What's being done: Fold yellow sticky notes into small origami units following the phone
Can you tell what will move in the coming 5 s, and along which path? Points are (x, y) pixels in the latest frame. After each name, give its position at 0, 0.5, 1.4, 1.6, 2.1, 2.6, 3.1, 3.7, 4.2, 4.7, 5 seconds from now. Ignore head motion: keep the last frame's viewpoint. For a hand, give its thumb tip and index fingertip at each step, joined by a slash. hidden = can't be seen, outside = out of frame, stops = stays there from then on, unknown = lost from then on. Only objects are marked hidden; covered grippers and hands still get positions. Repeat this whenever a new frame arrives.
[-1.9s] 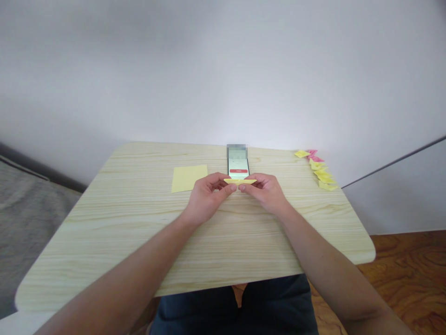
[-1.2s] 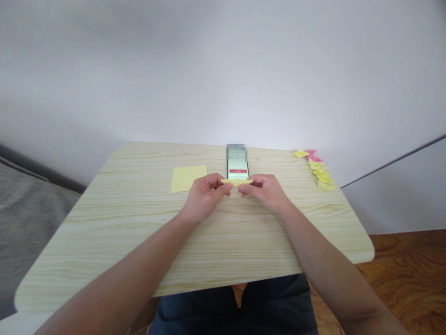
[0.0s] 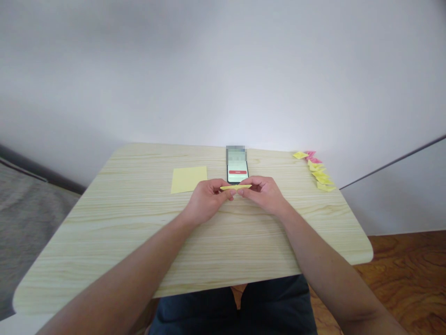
folded yellow origami boat: (236, 187) (239, 186) (238, 197) (238, 198) (238, 201) (238, 202) (238, 201) (240, 200) (296, 163) (298, 157) (301, 162)
left hand: (236, 191)/(234, 196) (233, 190)/(230, 193) (231, 200)/(234, 200) (231, 200)/(234, 201) (233, 202)/(236, 204) (233, 204)/(237, 203) (232, 202)/(236, 205) (234, 203)/(239, 206) (236, 202)/(243, 195) stops
right hand: (239, 192)/(239, 189) (241, 189)/(241, 183) (247, 195)/(244, 195) (247, 196)/(243, 195) (245, 201)/(242, 200) (243, 202)/(241, 202) (242, 201)/(240, 200) (245, 200)/(243, 200) (299, 164)/(298, 165) (303, 160)/(300, 159) (307, 159)/(303, 158)

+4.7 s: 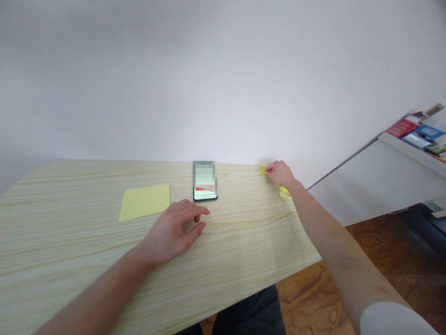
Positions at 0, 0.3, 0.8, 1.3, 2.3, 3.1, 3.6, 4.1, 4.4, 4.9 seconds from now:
yellow and green sticky note pad: (145, 201) (145, 201) (145, 201) (151, 202) (165, 209) (157, 221) (157, 220) (163, 206) (161, 206) (160, 205)
left hand: (203, 222)/(209, 215) (202, 223)/(208, 215) (169, 199)/(167, 189) (157, 208)/(152, 188) (169, 202)/(183, 199) (169, 202)/(172, 207) (170, 201)/(171, 206) (158, 197)/(153, 187) (156, 195)/(151, 191) (153, 192)/(151, 191)
right hand: (268, 173)/(266, 172) (271, 172)/(268, 172) (237, 183)/(233, 183) (187, 217)/(181, 218) (159, 214)/(168, 211) (167, 215)/(175, 209) (170, 211)/(175, 209) (183, 199)/(189, 205) (178, 202)/(183, 200) (172, 205)/(177, 191)

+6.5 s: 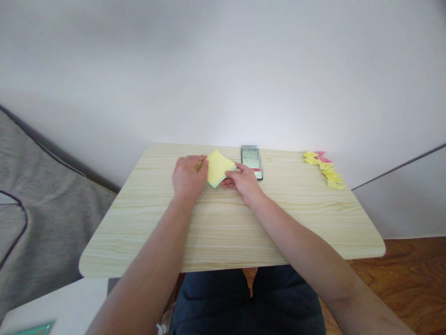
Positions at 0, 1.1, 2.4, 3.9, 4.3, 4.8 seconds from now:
yellow and green sticky note pad: (219, 172) (207, 183) (209, 172) stops
single yellow sticky note: (218, 167) (223, 164) (254, 201) stops
left hand: (206, 161)/(207, 159) (210, 161)/(209, 160) (243, 208)/(246, 197) (242, 213)/(253, 207) stops
right hand: (225, 173)/(226, 164) (239, 169)/(241, 158) (262, 199)/(260, 198) (259, 198)/(259, 199) (260, 198)/(259, 199) (260, 198)/(259, 186)

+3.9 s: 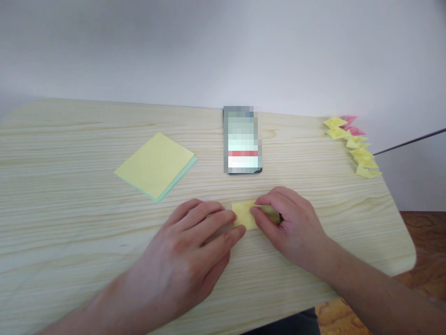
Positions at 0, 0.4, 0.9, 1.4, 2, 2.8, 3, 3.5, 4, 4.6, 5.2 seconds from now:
single yellow sticky note: (245, 214) (245, 214) (247, 215) (250, 218) (249, 218) (259, 226) (266, 203) (253, 204) (242, 198) (244, 187) (249, 183)
left hand: (227, 245)/(246, 234) (228, 244)/(246, 235) (229, 243)/(246, 236) (231, 243)/(246, 236) (233, 242)/(245, 238) (237, 235)/(244, 229) (232, 208)/(233, 208) (246, 189)/(243, 191) (234, 183)/(231, 193) (235, 190)/(231, 206) (238, 191)/(234, 198)
right hand: (257, 210)/(257, 210) (258, 211)/(257, 211) (258, 211)/(258, 189) (257, 228)/(260, 199) (275, 224)/(278, 197) (283, 228)/(279, 225) (287, 209)/(276, 195) (262, 195)/(257, 191) (253, 196)/(252, 203) (252, 190)/(255, 193) (255, 185)/(254, 184)

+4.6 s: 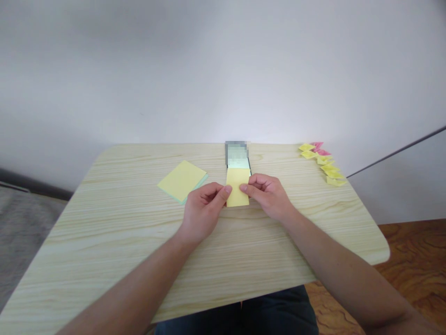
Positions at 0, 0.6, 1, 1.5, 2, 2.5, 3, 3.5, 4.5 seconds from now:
left hand: (232, 189)/(230, 201) (234, 189)/(232, 196) (236, 191)/(232, 204) (231, 189)/(229, 191) (225, 184)/(221, 186) (226, 186)/(227, 188) (233, 193)/(233, 191) stops
right hand: (241, 187)/(244, 192) (243, 185)/(244, 186) (244, 184)/(243, 184) (240, 189)/(242, 191) (246, 187)/(243, 170) (238, 199)/(237, 198) (240, 192)/(243, 190) (240, 193)/(243, 191) (239, 193)/(240, 197)

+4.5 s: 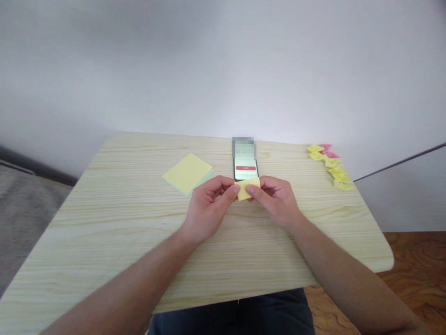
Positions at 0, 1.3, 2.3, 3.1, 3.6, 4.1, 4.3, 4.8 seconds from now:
single yellow sticky note: (247, 188) (242, 189) (241, 192) (243, 190) (245, 186) (243, 189) (241, 190) (243, 202)
left hand: (240, 188)/(241, 191) (241, 194)/(237, 193) (237, 191)/(236, 190) (238, 188)/(235, 192) (241, 188)/(236, 198) (239, 187)/(234, 199) (236, 184)/(233, 194) (244, 192)/(238, 203)
right hand: (248, 190)/(247, 195) (249, 193)/(249, 190) (248, 192)/(248, 190) (249, 189)/(253, 188) (252, 185)/(253, 185) (251, 185)/(250, 191) (250, 191)/(251, 197) (251, 192)/(252, 200)

